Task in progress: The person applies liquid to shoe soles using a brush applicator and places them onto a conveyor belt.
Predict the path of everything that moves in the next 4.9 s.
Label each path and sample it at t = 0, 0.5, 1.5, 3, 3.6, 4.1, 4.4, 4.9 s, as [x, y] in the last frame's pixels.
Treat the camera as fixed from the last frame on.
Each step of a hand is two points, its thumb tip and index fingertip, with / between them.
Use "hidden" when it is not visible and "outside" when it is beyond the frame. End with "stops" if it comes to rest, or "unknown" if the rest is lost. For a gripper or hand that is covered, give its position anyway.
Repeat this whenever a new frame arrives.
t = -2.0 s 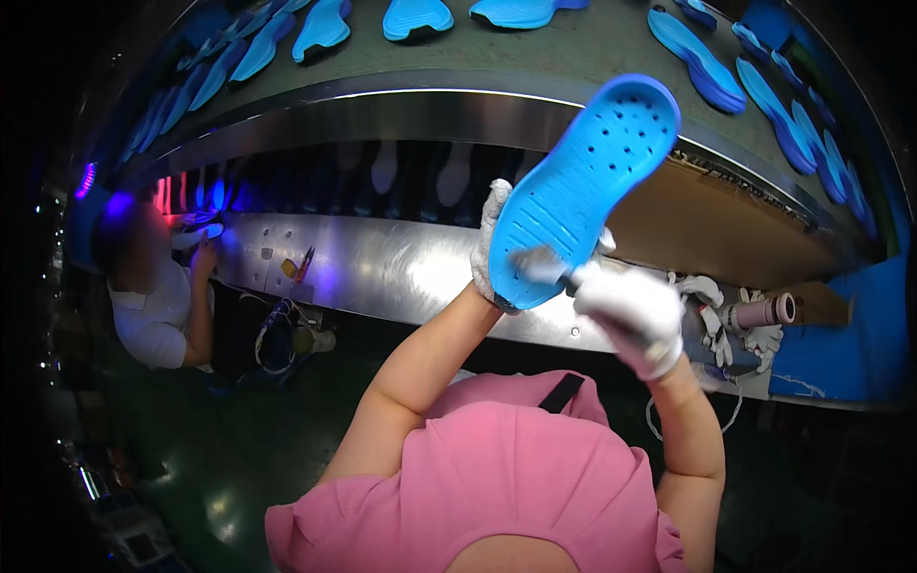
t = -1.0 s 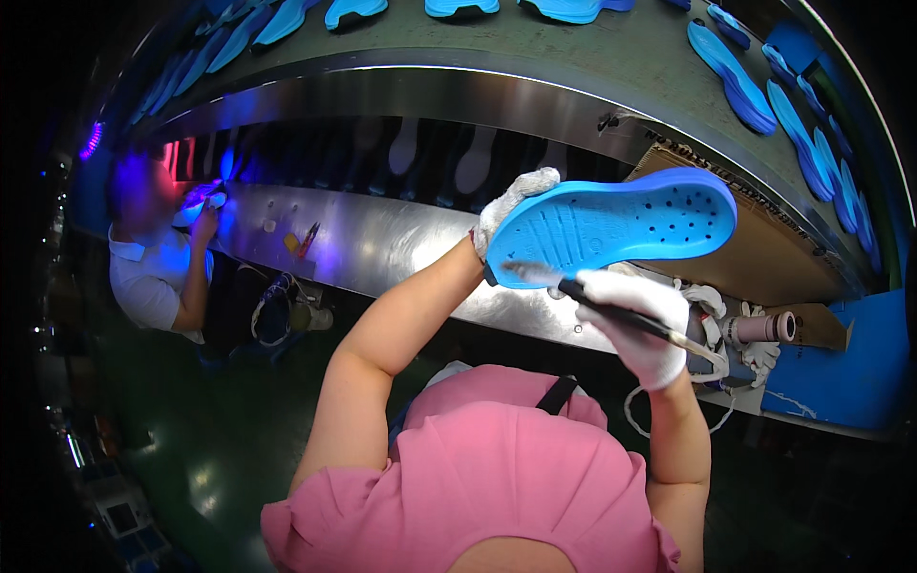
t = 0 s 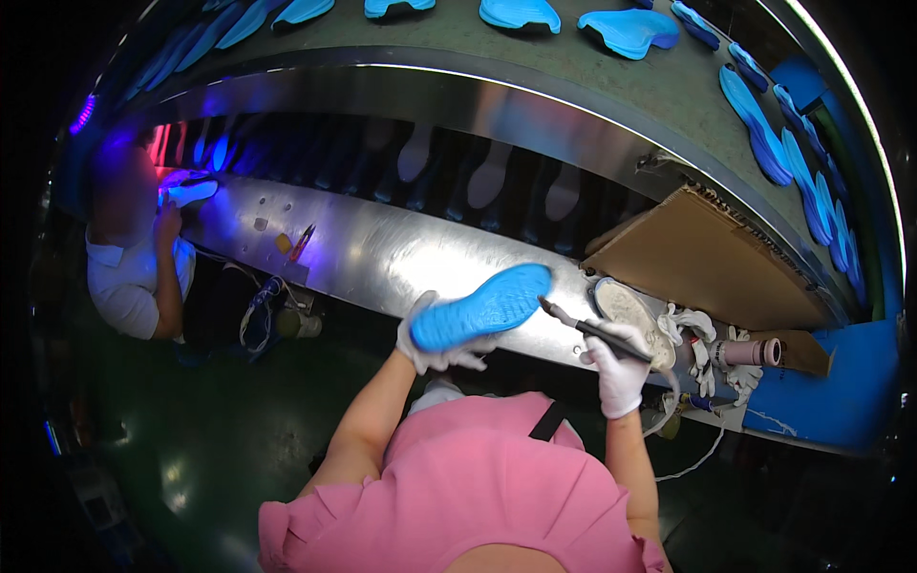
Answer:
black-handled applicator brush: [595, 331] [533, 281] [544, 338] [548, 360] [554, 358] [593, 336] [600, 353] [632, 392]
blue shoe sole: [480, 309] [505, 299] [513, 283] [585, 262] [583, 283] [585, 259] [585, 255] [654, 211]
left hand: [437, 293]/[486, 312] [462, 313]/[520, 323] [443, 319]/[515, 311] [499, 260]/[559, 267] [552, 265]/[562, 258] [547, 226]/[560, 226] [543, 228]/[559, 222] [586, 187]/[647, 228]
right hand: [589, 341]/[598, 329] [525, 287]/[528, 274] [534, 345]/[538, 339] [542, 375]/[536, 366] [554, 371]/[546, 361] [587, 350]/[587, 339] [598, 360]/[597, 350] [605, 416]/[641, 390]

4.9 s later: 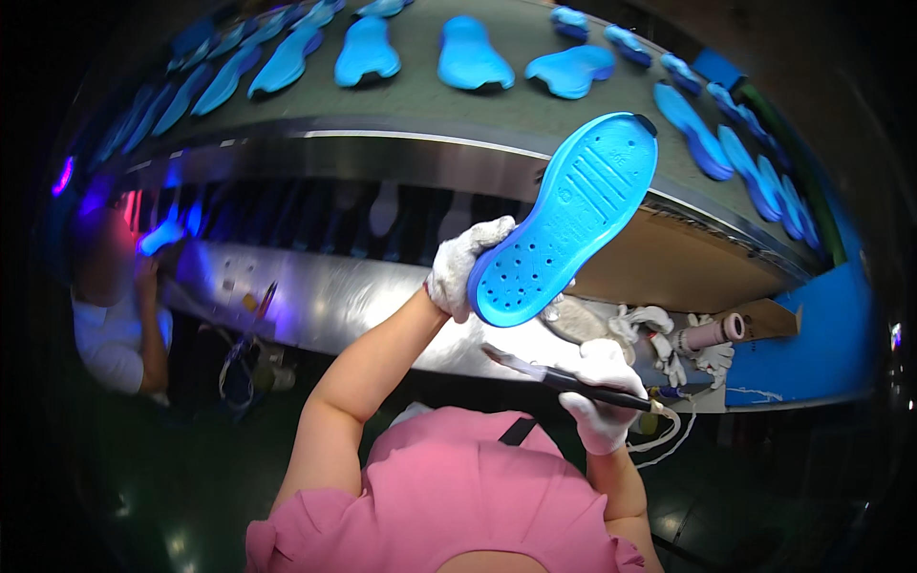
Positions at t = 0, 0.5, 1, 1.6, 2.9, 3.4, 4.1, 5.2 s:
black-handled applicator brush: [570, 382] [631, 380] [631, 371] [621, 345] [535, 341] [497, 340] [520, 315] [484, 360]
blue shoe sole: [567, 219] [662, 114] [679, 133] stops
blue shoe sole: [569, 69] [569, 69] [503, 44] [475, 48] [488, 216] [487, 237] [458, 233] [515, 283]
left hand: [504, 209]/[568, 237] [623, 146]/[626, 133] [535, 90]/[523, 83] [470, 74]/[462, 64] [424, 231]/[525, 234] [423, 269]/[519, 258] [381, 240]/[481, 215] [433, 227]/[496, 255]
right hand: [549, 407]/[579, 379] [613, 395]/[638, 384] [614, 380]/[636, 369] [612, 354]/[616, 347] [524, 326]/[527, 311] [484, 344]/[484, 335] [491, 339]/[494, 322] [484, 381]/[477, 374]

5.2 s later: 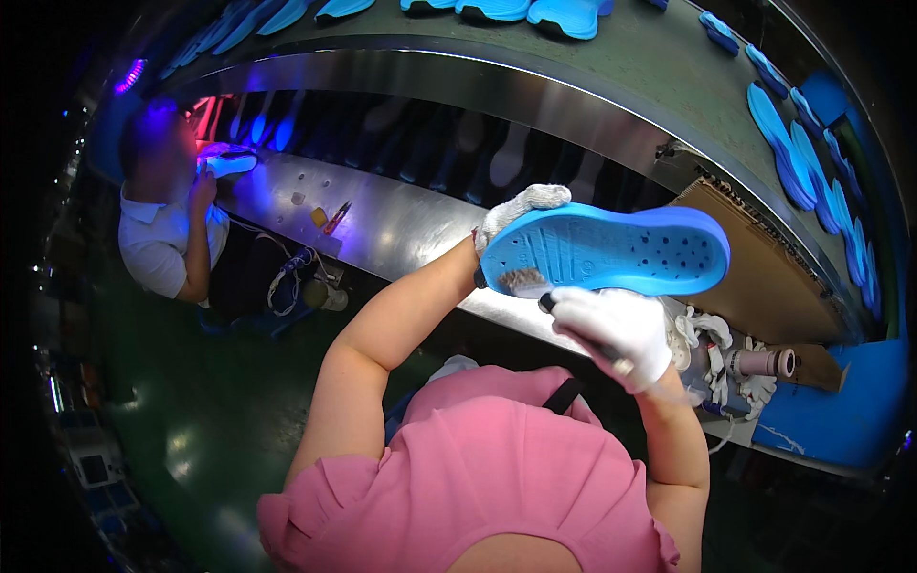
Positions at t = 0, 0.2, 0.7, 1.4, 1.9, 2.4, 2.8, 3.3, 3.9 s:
black-handled applicator brush: [570, 318] [581, 313] [585, 331] [608, 258] [579, 275] [570, 307] [632, 260] [611, 292] [549, 332]
blue shoe sole: [605, 251] [598, 247] [564, 225] [537, 269] [568, 284] [570, 268] [585, 273] [560, 248] [537, 211]
left hand: [538, 175]/[593, 219] [552, 171]/[590, 217] [520, 178]/[582, 225] [496, 286]/[540, 306] [511, 330]/[579, 313] [529, 314]/[566, 298] [538, 322]/[598, 329] [501, 277]/[573, 287] [500, 256]/[565, 269]
right hand: [565, 339]/[560, 330] [581, 334]/[579, 324] [568, 347]/[580, 323] [597, 258]/[608, 252] [582, 270]/[585, 254] [572, 308]/[571, 298] [622, 256]/[625, 235] [595, 282]/[601, 273] [550, 335]/[545, 327]

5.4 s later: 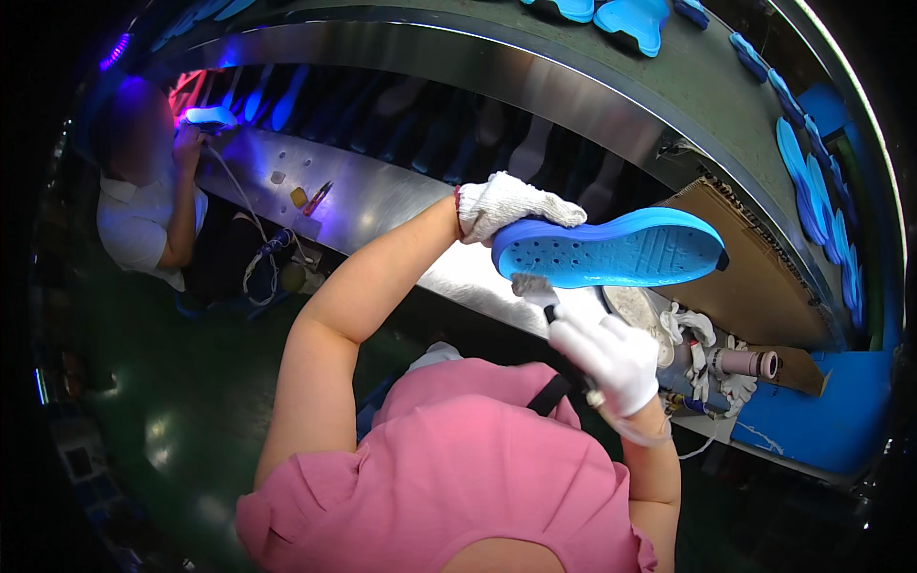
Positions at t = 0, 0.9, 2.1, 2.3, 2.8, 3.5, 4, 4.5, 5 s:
black-handled applicator brush: [563, 329] [640, 311] [701, 323] [715, 317] [728, 261] [666, 289] [635, 325] [599, 343] [569, 349]
blue shoe sole: [609, 251] [643, 182] [790, 147] stops
blue shoe sole: [632, 20] [632, 20] [706, 57] [680, 90] [704, 187] [672, 238] [668, 217] [662, 224] [653, 225]
left hand: [577, 214]/[575, 220] [571, 162]/[604, 200] [588, 54]/[596, 43] [489, 49]/[533, 42] [558, 150]/[655, 196] [546, 210]/[631, 241] [545, 175]/[641, 203] [550, 155]/[637, 203] [550, 150]/[626, 200]
right hand: [568, 341]/[567, 331] [606, 320]/[623, 300] [696, 324]/[701, 322] [714, 313]/[716, 309] [728, 258]/[731, 250] [643, 315]/[651, 301] [612, 329]/[630, 311] [585, 343]/[595, 337] [553, 351]/[554, 339]

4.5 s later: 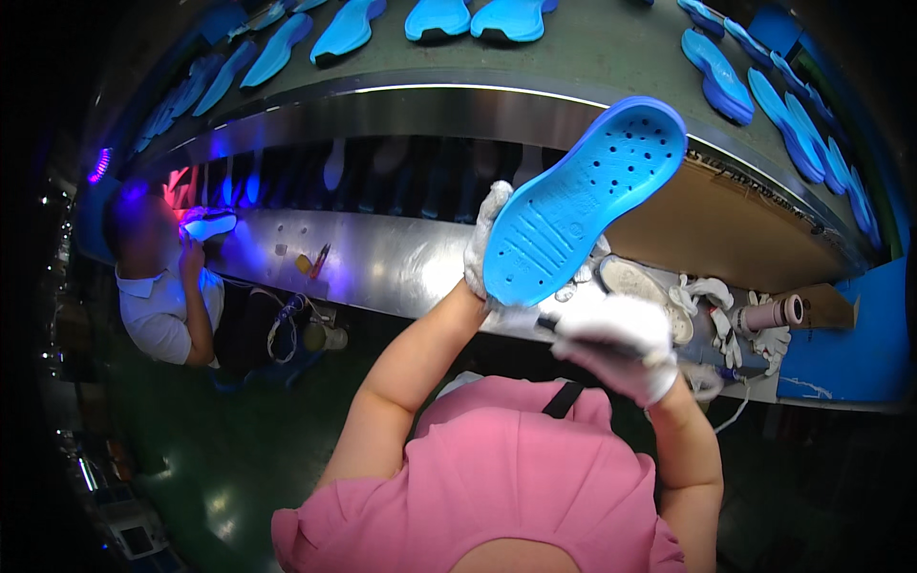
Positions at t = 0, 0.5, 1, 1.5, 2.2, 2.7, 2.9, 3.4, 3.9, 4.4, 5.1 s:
black-handled applicator brush: [573, 334] [550, 346] [546, 337] [608, 291] [562, 262] [545, 282] [541, 291] [525, 303] [491, 307] [497, 319] [516, 301]
blue shoe sole: [582, 202] [584, 208] [571, 242] [486, 266] [528, 272] [535, 270] [538, 261] [506, 220] [435, 194] [455, 188] [545, 214]
left hand: [488, 171]/[589, 188] [491, 166]/[579, 189] [529, 186]/[582, 234] [432, 267]/[477, 273] [481, 323]/[549, 302] [486, 332]/[557, 313] [483, 321]/[545, 298] [468, 299]/[528, 258] [411, 259]/[489, 219] [427, 246]/[508, 220] [455, 242]/[519, 229]
right hand: [562, 337]/[565, 328] [536, 352]/[530, 340] [563, 339]/[552, 337] [602, 303]/[615, 287] [553, 257]/[556, 241] [543, 283]/[538, 264] [538, 292]/[534, 277] [523, 296]/[519, 278] [493, 309]/[475, 300] [499, 322]/[489, 315] [510, 313]/[502, 297]

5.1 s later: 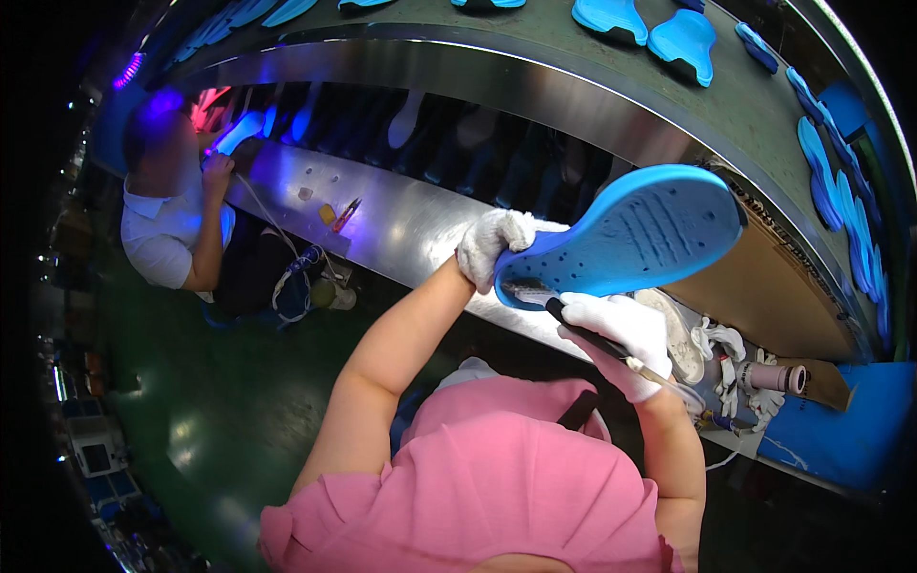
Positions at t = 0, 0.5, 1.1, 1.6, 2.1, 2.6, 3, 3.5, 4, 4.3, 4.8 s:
black-handled applicator brush: [579, 324] [599, 320] [610, 342] [717, 370] [755, 389] [744, 369] [740, 327] [743, 333] [667, 264] [643, 284] [629, 287]
blue shoe sole: [623, 241] [618, 261] [610, 242] [669, 220] [803, 147] stops
blue shoe sole: [682, 44] [682, 44] [682, 44] [682, 44] [682, 44] [719, 49] [666, 64] [668, 106] [652, 203] [647, 231] [611, 218]
left hand: [522, 242]/[585, 244] [545, 256]/[567, 234] [537, 222]/[559, 212] [591, 180]/[638, 214] [806, 192]/[774, 128] [645, 69]/[636, 53] [581, 109]/[585, 82] [551, 89]/[651, 115] [531, 207]/[627, 214] [548, 248]/[614, 237] [496, 231]/[613, 235]
right hand: [567, 333]/[567, 317] [590, 344]/[585, 327] [610, 349]/[606, 336] [699, 389]/[727, 367] [751, 397]/[761, 389] [739, 378]/[751, 367] [743, 337]/[744, 324] [753, 340]/[749, 325] [657, 257]/[667, 241] [635, 280]/[644, 266] [601, 319]/[593, 304]

